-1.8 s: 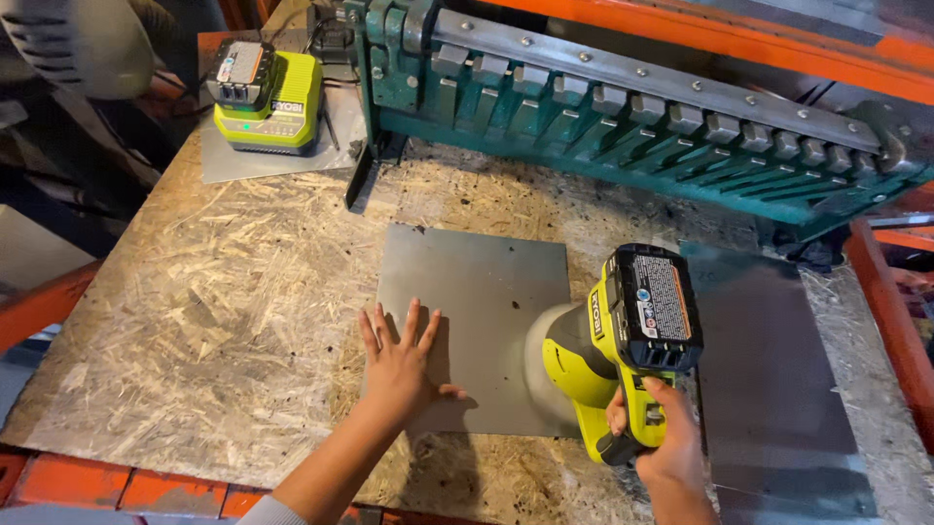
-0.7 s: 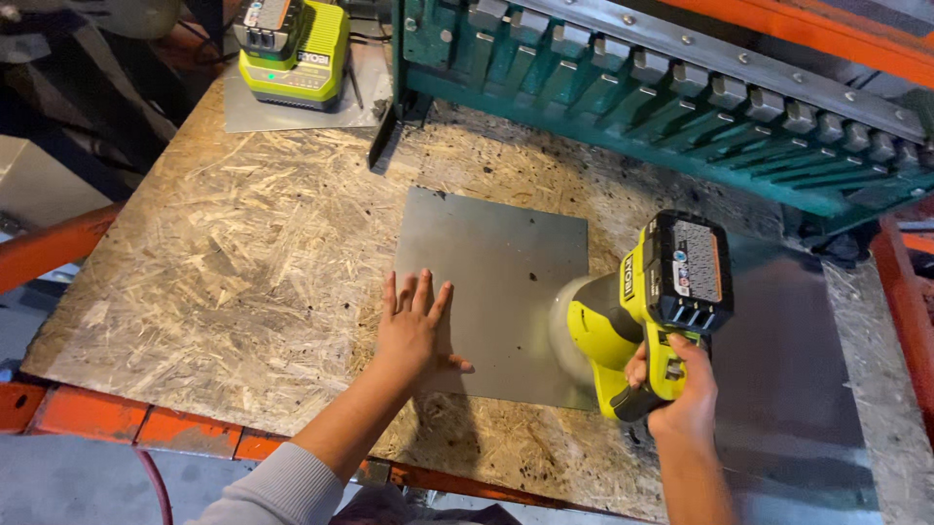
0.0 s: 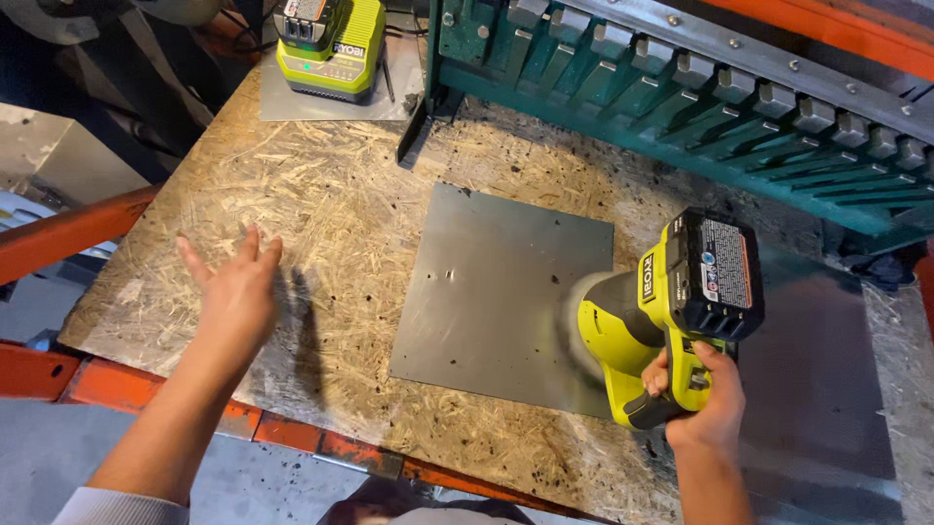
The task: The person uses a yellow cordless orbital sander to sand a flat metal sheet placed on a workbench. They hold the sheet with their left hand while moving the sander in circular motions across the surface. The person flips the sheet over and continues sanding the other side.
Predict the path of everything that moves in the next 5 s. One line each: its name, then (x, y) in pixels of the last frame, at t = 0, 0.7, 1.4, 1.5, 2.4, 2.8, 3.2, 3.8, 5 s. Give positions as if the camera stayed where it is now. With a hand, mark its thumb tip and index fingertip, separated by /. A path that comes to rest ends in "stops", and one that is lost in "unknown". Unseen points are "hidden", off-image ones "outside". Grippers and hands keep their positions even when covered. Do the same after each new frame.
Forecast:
yellow cordless orbital sander: (664, 316) (639, 358) (621, 339) (609, 335) (620, 279) (636, 247) (665, 259) (611, 242) (557, 202)
left hand: (258, 287)/(283, 239) (473, 357)/(465, 275) (472, 357)/(466, 277) (473, 355)/(467, 278) (470, 356)/(468, 279) (473, 359)/(468, 280) (477, 363)/(467, 278) (481, 362)/(470, 278) (481, 367)/(477, 277)
right hand: (703, 349)/(670, 358) (680, 403)/(638, 416) (658, 376)/(624, 391) (643, 371)/(617, 381) (653, 297)/(623, 313) (662, 259)/(632, 278) (696, 273)/(660, 289) (631, 255)/(608, 270) (568, 215)/(549, 233)

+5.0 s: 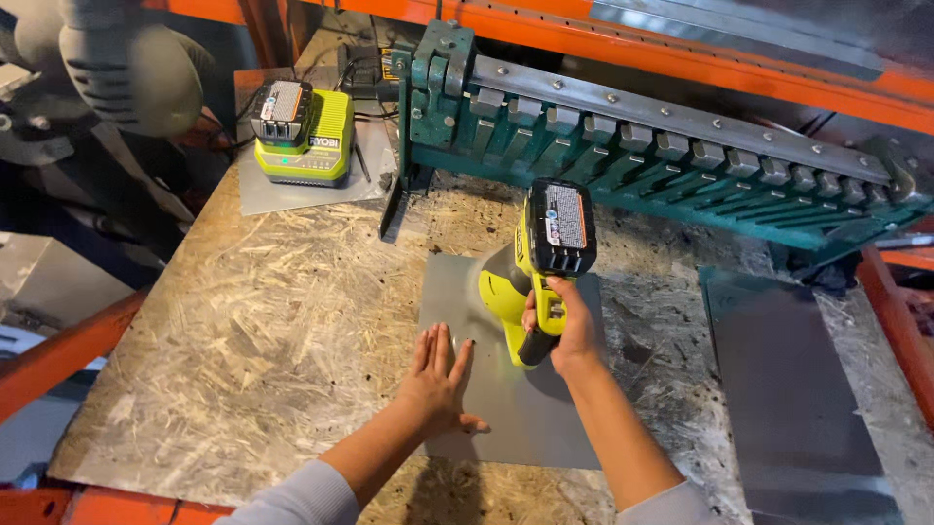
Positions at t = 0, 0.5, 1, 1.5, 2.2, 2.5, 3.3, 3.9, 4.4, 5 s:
yellow cordless orbital sander: (537, 268) (519, 250) (549, 264) (541, 272) (532, 278) (539, 277) (503, 265) (500, 267) (516, 284) (541, 299)
left hand: (485, 432)/(469, 342) (486, 431)/(467, 343) (486, 432)/(467, 344) (486, 436)/(467, 347) (485, 438)/(465, 349) (484, 438)/(464, 349) (480, 441)/(464, 350) (483, 439)/(465, 347) (481, 442)/(462, 347) (417, 390)/(433, 312)
right hand: (548, 279)/(533, 298) (531, 263)/(518, 282) (565, 270)/(552, 287) (553, 284)/(542, 296) (545, 289)/(523, 313) (552, 285)/(530, 308) (519, 275)/(496, 300) (518, 282)/(505, 299) (531, 299)/(509, 327) (561, 317)/(536, 344)

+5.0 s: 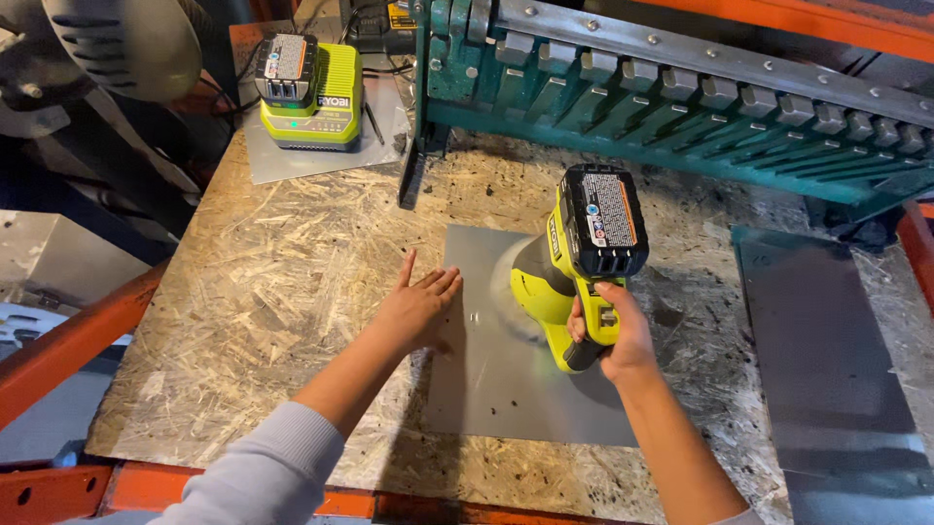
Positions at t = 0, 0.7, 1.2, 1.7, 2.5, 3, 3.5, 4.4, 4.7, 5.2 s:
yellow cordless orbital sander: (578, 265) (546, 285) (523, 315) (538, 327) (590, 366) (648, 354) (651, 378) (609, 253) (695, 281) (785, 331)
left hand: (449, 360)/(461, 281) (445, 358)/(463, 282) (446, 346)/(466, 282) (444, 352)/(464, 279) (461, 347)/(469, 277) (472, 332)/(473, 300) (466, 338)/(463, 305) (458, 305)/(459, 288) (464, 312)/(465, 290) (452, 335)/(438, 287)
right hand: (601, 284)/(573, 312) (573, 312)/(546, 342) (556, 353)/(535, 372) (575, 366)/(550, 392) (629, 417)/(597, 438) (685, 394)/(658, 411) (687, 423)/(662, 442) (628, 268)/(616, 272) (718, 289)/(701, 295) (820, 352)/(797, 355)

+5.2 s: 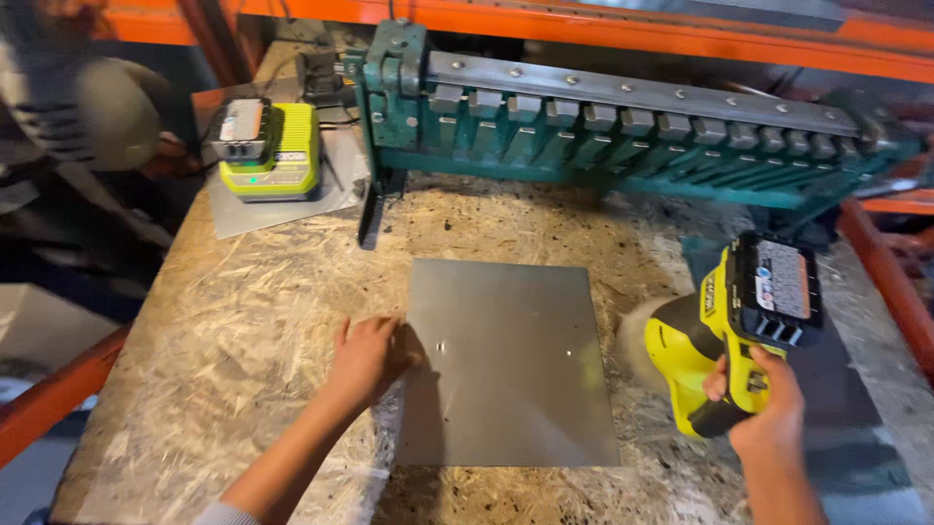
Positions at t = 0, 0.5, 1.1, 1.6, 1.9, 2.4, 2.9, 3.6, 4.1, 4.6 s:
yellow cordless orbital sander: (722, 332) (651, 339) (687, 344) (759, 337) (735, 346) (701, 330) (631, 269) (536, 272) (581, 348) (570, 394)
square gray metal sheet: (504, 357) (503, 356) (499, 343) (501, 314) (406, 322) (307, 295) (464, 353) (462, 354) stops
left hand: (416, 364)/(400, 318) (396, 365)/(389, 384) (415, 333)/(399, 345) (507, 230)/(478, 265) (355, 244)/(334, 270) (215, 231)/(198, 271) (358, 344)/(362, 364) stops
right hand: (754, 350)/(736, 355) (688, 362)/(664, 378) (716, 372)/(689, 387) (786, 364)/(759, 374) (765, 373)/(740, 389) (744, 359)/(704, 383) (720, 296)/(687, 332) (574, 278)/(547, 303) (628, 372)/(602, 397) (624, 432)/(595, 464)

